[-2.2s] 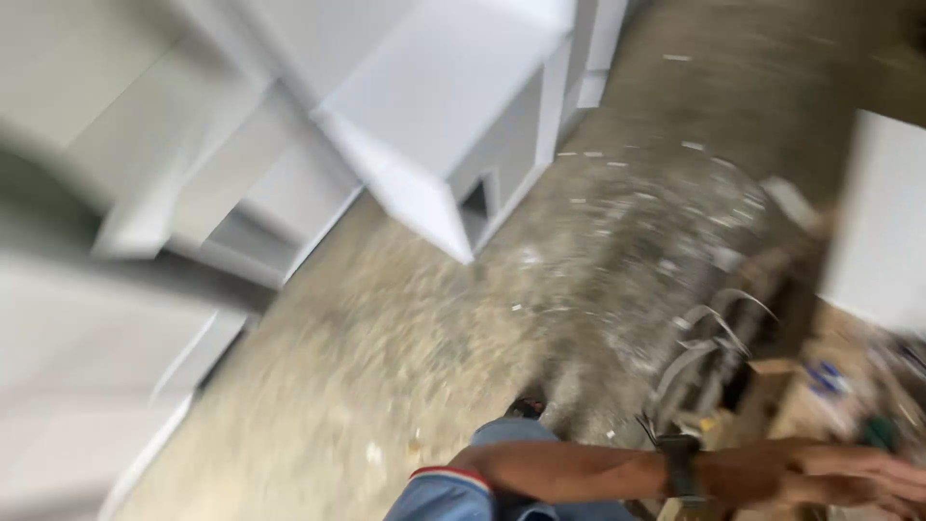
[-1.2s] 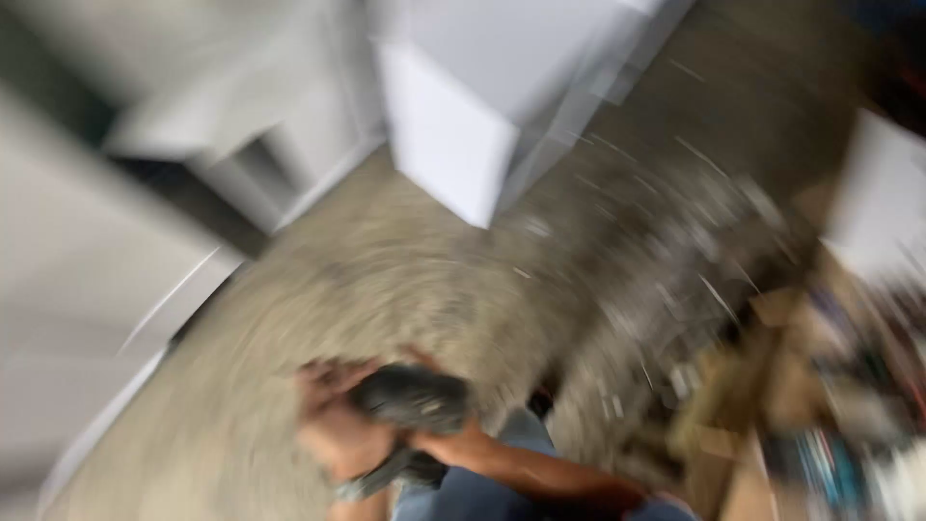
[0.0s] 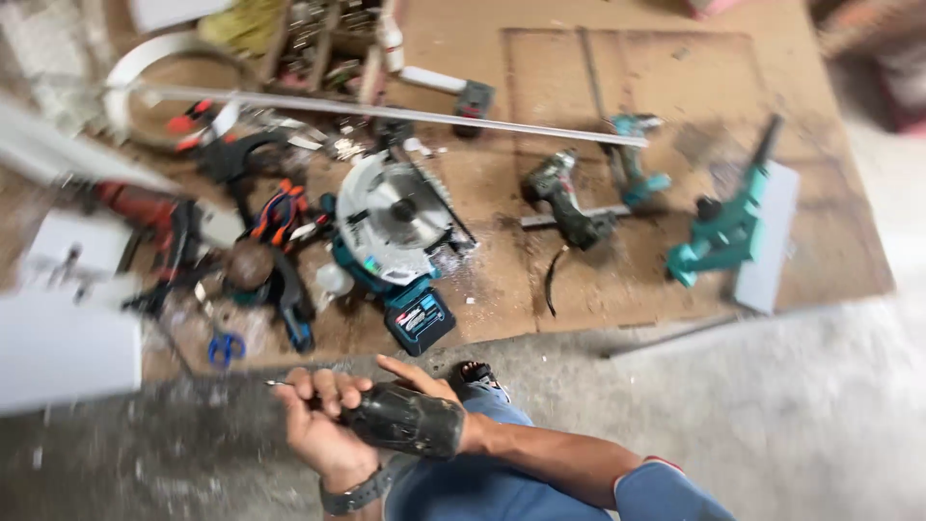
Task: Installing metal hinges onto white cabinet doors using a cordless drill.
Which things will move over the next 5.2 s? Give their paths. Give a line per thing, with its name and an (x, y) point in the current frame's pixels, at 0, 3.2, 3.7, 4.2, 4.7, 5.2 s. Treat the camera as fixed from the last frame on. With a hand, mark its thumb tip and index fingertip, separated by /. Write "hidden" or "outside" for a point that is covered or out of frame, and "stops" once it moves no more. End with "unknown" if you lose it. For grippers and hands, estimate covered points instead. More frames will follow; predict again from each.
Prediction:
black cordless drill: (405, 421) (494, 356) outside outside outside outside
red and white screw bin: (712, 6) hidden (193, 259) (25, 317) (26, 315) (41, 296)
left hand: (273, 396)/(309, 396) (370, 356)/(419, 359) outside unknown

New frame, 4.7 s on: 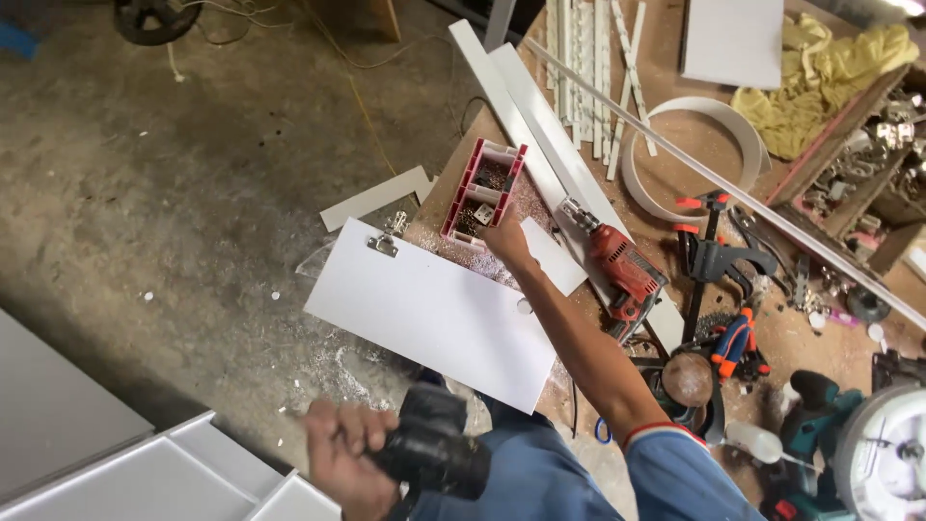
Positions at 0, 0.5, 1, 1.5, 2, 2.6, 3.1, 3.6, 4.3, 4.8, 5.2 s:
black cordless drill: (431, 452) (562, 338) (573, 417) (564, 441) (532, 404) (488, 383) (443, 279) (420, 217) (407, 221) (398, 220) (398, 222)
red and white screw bin: (485, 194) (494, 177) stops
white cabinet door: (431, 316) (431, 316) (431, 316) (431, 316) (431, 316) (431, 316) (431, 316) (415, 286) stops
left hand: (300, 421)/(331, 432) (501, 205)/(524, 233) (497, 150)/(510, 149) (490, 114)/(486, 123) (453, 274)/(460, 284) (406, 287)/(415, 294) (380, 229)/(376, 210) (371, 237)/(375, 212) (371, 232)/(370, 223) (371, 232)/(369, 225) (374, 230)/(364, 204)
right hand: (480, 234)/(505, 200) (514, 335)/(539, 292) (534, 397)/(600, 369) (528, 417)/(596, 393) (507, 398)/(538, 348) (467, 388)/(477, 340) (413, 301)/(436, 260) (402, 245)/(417, 227) (394, 250)/(410, 231) (392, 250)/(405, 218) (407, 247)/(405, 210)

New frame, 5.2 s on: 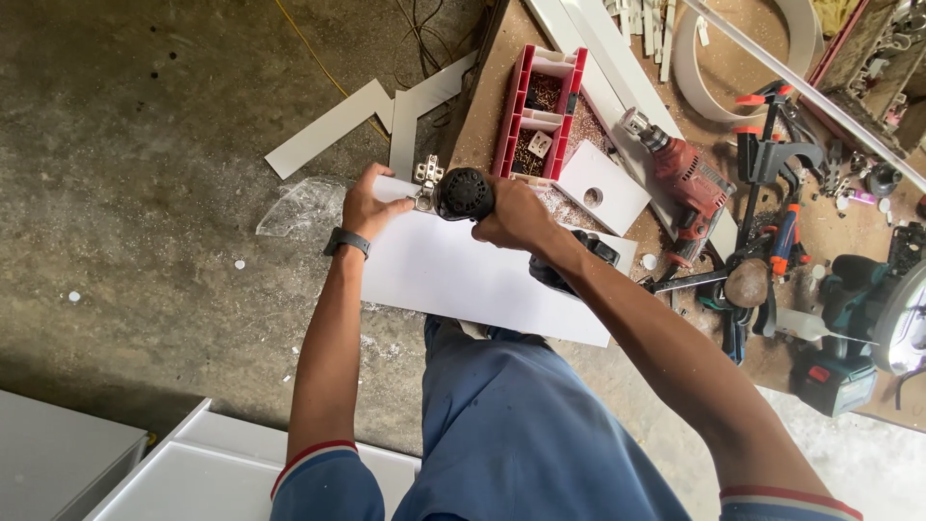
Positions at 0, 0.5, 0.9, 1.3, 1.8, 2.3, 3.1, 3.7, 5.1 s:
black cordless drill: (467, 198) (459, 202) (456, 203) (452, 205) (451, 206) (449, 204) (447, 216) (504, 220) (678, 292)
left hand: (413, 203)/(390, 172) (411, 199)/(393, 180) (417, 200)/(391, 179) (416, 198)/(391, 178) (425, 200)/(387, 176) (427, 200)/(386, 175) (421, 198)/(386, 176) (421, 199)/(391, 174) (537, 81)/(530, 94)
right hand: (488, 229)/(470, 182) (482, 228)/(454, 182) (485, 228)/(451, 179) (479, 223)/(445, 180) (481, 224)/(445, 183) (481, 224)/(444, 183) (478, 228)/(436, 189) (526, 241)/(487, 179) (658, 307)/(681, 246)

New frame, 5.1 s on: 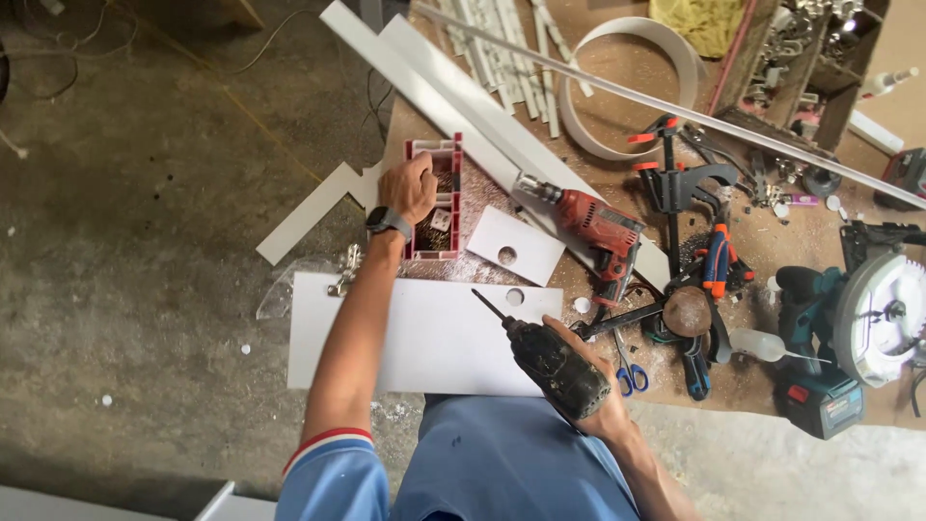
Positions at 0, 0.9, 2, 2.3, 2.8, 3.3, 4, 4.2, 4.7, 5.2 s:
black cordless drill: (557, 369) (414, 380) (361, 276) (343, 277) (322, 288) (321, 283) (323, 289) (329, 281) (324, 282) (313, 290)
left hand: (428, 170)/(426, 181) (323, 328)/(336, 333) (339, 293)/(298, 275) (331, 292)/(286, 270) (321, 283)/(288, 265) (330, 282)/(287, 268) (321, 279)/(284, 268) (320, 280)/(285, 268) (325, 279)/(286, 266) (326, 285)/(288, 262)
right hand: (542, 386)/(553, 322) (386, 432)/(365, 361) (354, 318)/(353, 292) (335, 316)/(330, 277) (324, 310)/(294, 274) (330, 307)/(301, 270) (335, 308)/(297, 273) (339, 304)/(304, 268) (337, 307)/(298, 272) (333, 310)/(286, 277)

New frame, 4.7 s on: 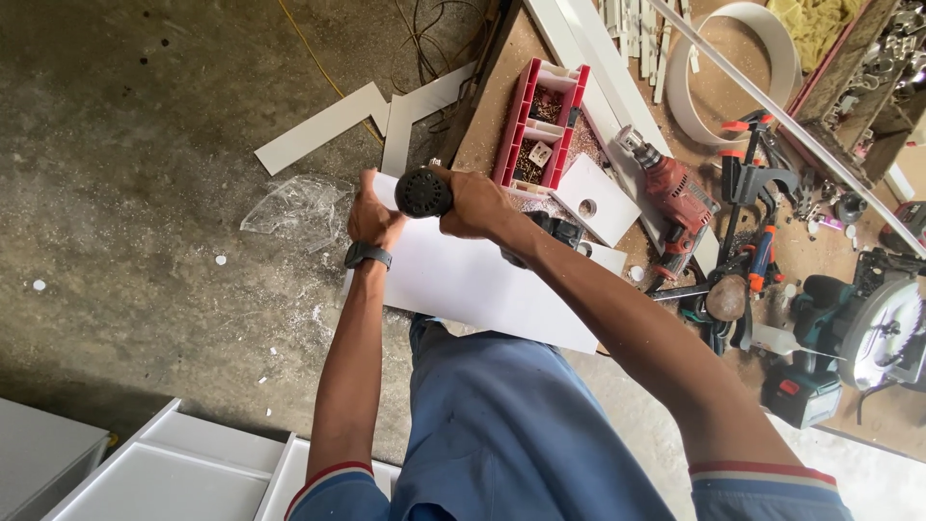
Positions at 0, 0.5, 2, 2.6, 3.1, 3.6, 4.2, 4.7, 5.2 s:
black cordless drill: (425, 194) (433, 199) (774, 368) (780, 390) (819, 403) (737, 270) (759, 278) stops
white cabinet door: (485, 265) (494, 272) hidden (457, 259) (441, 241) (455, 256) (418, 244) (484, 253) (515, 244)
metal cabinet hinge: hidden hidden hidden (486, 361) (492, 342) (522, 330) (489, 329) (549, 327) (639, 308)
metal cabinet hinge: hidden hidden hidden hidden hidden hidden (800, 202) (825, 202) (640, 338)
right hand: (454, 220)/(418, 174) (462, 220)/(421, 174) (730, 366)/(792, 341) (737, 389)/(791, 356) (771, 397)/(835, 376) (707, 277)/(769, 227) (768, 195)/(781, 199) (816, 200)/(812, 205) (657, 332)/(645, 320)

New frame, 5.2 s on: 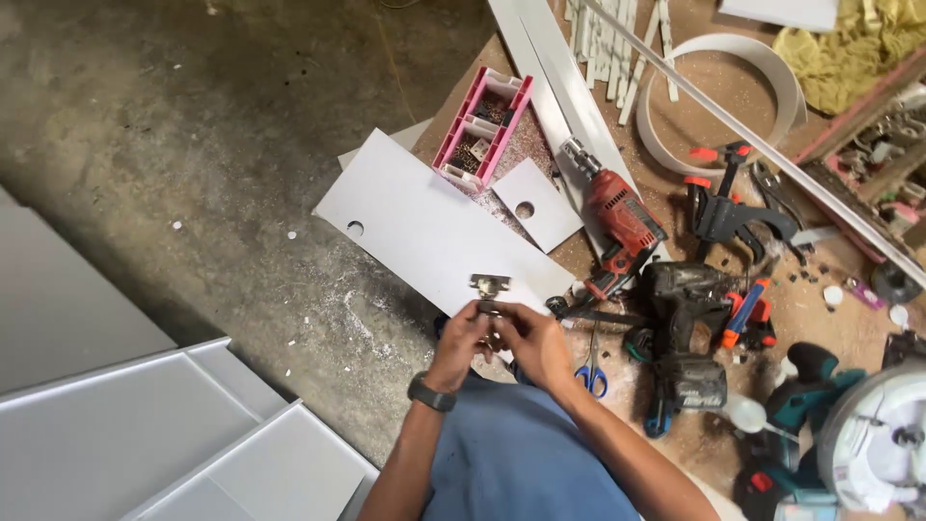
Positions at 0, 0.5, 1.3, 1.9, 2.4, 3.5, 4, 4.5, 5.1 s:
metal cabinet hinge: (489, 288) hidden hidden hidden (467, 328) hidden hidden (469, 335) (471, 333)
metal cabinet hinge: (492, 324) (404, 296) (347, 243) (360, 232) (352, 251) stops
left hand: (487, 316)/(501, 309) (388, 306)/(405, 287) (334, 245)/(336, 246) (361, 231)/(356, 243) (353, 245)/(352, 253) (353, 245)/(354, 251) (348, 241)/(349, 243) (349, 246)/(351, 230) (349, 250)/(352, 243)
right hand: (501, 316)/(500, 306) (419, 272)/(412, 278) (418, 291)/(425, 278) (449, 324)/(451, 313) (381, 292)/(365, 252) (382, 290)/(373, 253) (444, 321)/(441, 285) (490, 131)/(480, 127) (514, 80)/(506, 83)

